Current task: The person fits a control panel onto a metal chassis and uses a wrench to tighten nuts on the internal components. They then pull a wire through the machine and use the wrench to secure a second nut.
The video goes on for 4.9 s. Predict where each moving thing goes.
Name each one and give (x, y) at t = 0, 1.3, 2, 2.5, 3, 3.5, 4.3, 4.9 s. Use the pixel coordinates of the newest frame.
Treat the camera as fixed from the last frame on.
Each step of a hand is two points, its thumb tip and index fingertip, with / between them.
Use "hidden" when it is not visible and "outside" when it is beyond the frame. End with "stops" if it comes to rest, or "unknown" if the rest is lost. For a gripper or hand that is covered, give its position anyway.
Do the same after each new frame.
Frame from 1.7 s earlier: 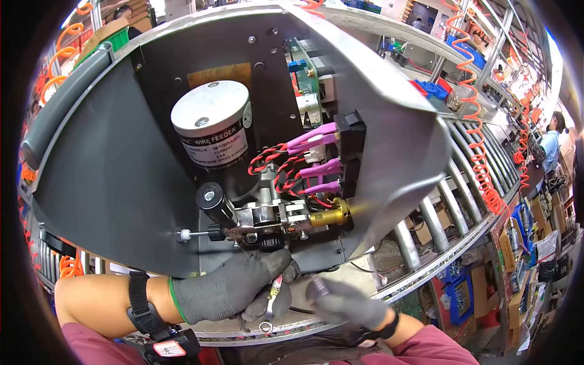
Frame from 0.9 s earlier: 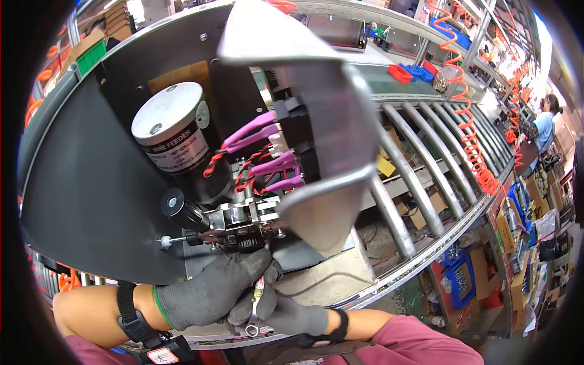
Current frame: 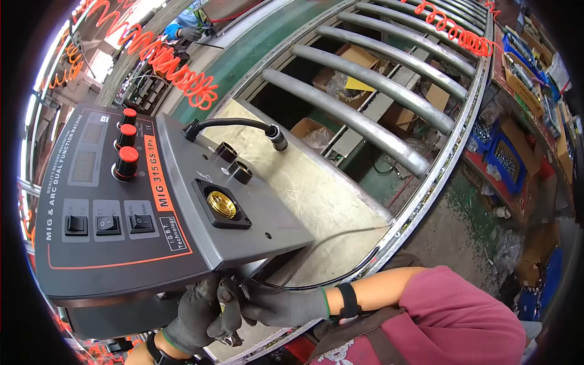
small dark steel wrench: hidden (282, 282) (261, 288) (266, 286) (261, 291) (279, 275) (251, 291) (260, 282)
left hand: (228, 312)/(224, 275) (227, 283)/(235, 287) (216, 271)/(231, 289) (241, 315)/(226, 262) (227, 306)/(223, 269) (230, 296)/(232, 269) (231, 302)/(229, 268) (232, 290)/(233, 268)
right hand: (249, 312)/(248, 311) (285, 300)/(282, 305) (254, 296)/(243, 280) (263, 304)/(261, 303) (259, 307)/(252, 309) (278, 289)/(270, 289) (251, 306)/(240, 298) (256, 304)/(243, 282)

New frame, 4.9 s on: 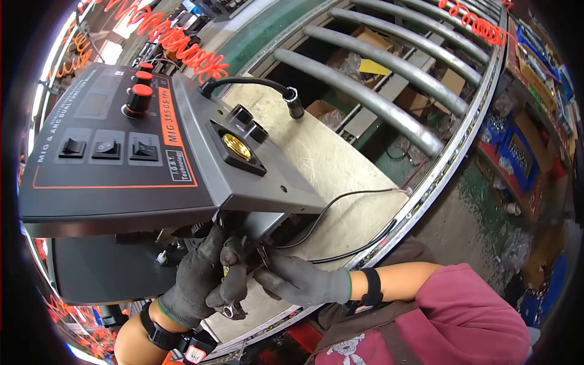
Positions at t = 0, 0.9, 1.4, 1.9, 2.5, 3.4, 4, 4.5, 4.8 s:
silver combination wrench with yellow and red band: (227, 277) (236, 285) (234, 281) (224, 287) (249, 288) (228, 277) (217, 283) (227, 285) (247, 298)
small dark steel wrench: (264, 256) (299, 221) (274, 252) (260, 255) (248, 256) (287, 247) (271, 258) (291, 240) (252, 244)
left hand: (233, 262)/(236, 240) (194, 223)/(236, 227) (206, 219)/(226, 253) (204, 240)/(219, 235) (205, 223)/(238, 244) (231, 256)/(243, 247) (221, 268)/(218, 239) (211, 229)/(222, 259) (204, 230)/(224, 253)
right hand: (258, 280)/(245, 255) (310, 234)/(297, 250) (271, 274)/(261, 270) (257, 273)/(242, 252) (260, 275)/(253, 269) (284, 269)/(279, 272) (268, 281)/(254, 276) (291, 257)/(280, 261) (262, 265)/(256, 242)

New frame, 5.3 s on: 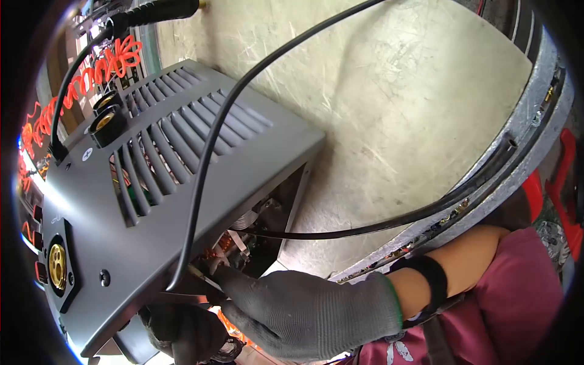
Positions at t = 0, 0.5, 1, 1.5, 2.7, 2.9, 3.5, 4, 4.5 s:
silver combination wrench with yellow and red band: (226, 347) (226, 344) (223, 350) (215, 355) (208, 319) (191, 338) (197, 331) (199, 331) (210, 320)
small dark steel wrench: (203, 276) (197, 282) hidden hidden hidden (234, 301) (213, 322) (213, 316) (213, 308)
left hand: (152, 288)/(165, 309) (161, 284)/(171, 307) (157, 302)/(168, 327) (134, 302)/(158, 337) (208, 325)/(196, 302) (170, 326)/(181, 332) (171, 314)/(187, 323) (164, 308)/(184, 317) (195, 313)/(190, 295)
right hand: (229, 320)/(242, 305) (254, 336)/(269, 322) (247, 335)/(241, 316) (237, 315)/(219, 297) (259, 293)/(246, 279) (244, 321)/(235, 293) (221, 341)/(237, 327) (238, 316)/(237, 295) (216, 323)/(234, 311)

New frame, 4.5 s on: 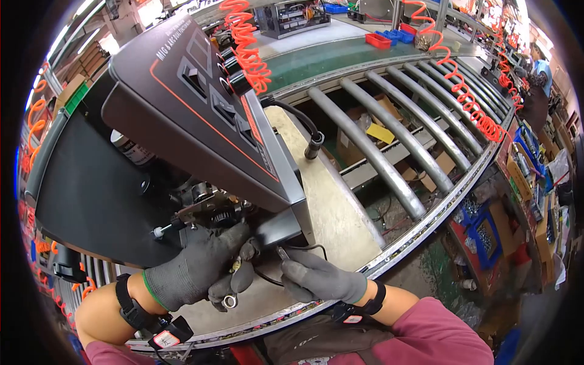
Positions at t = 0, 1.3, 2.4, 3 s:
silver combination wrench with yellow and red band: (235, 272) (234, 274) (232, 274) (231, 301)
left hand: (239, 258)/(255, 245) (240, 263)/(250, 248) (238, 272)/(249, 241) (206, 225)/(227, 240)
right hand: (283, 264)/(271, 272) (281, 254)/(275, 266) (267, 268)/(252, 260) (234, 273)/(233, 247)

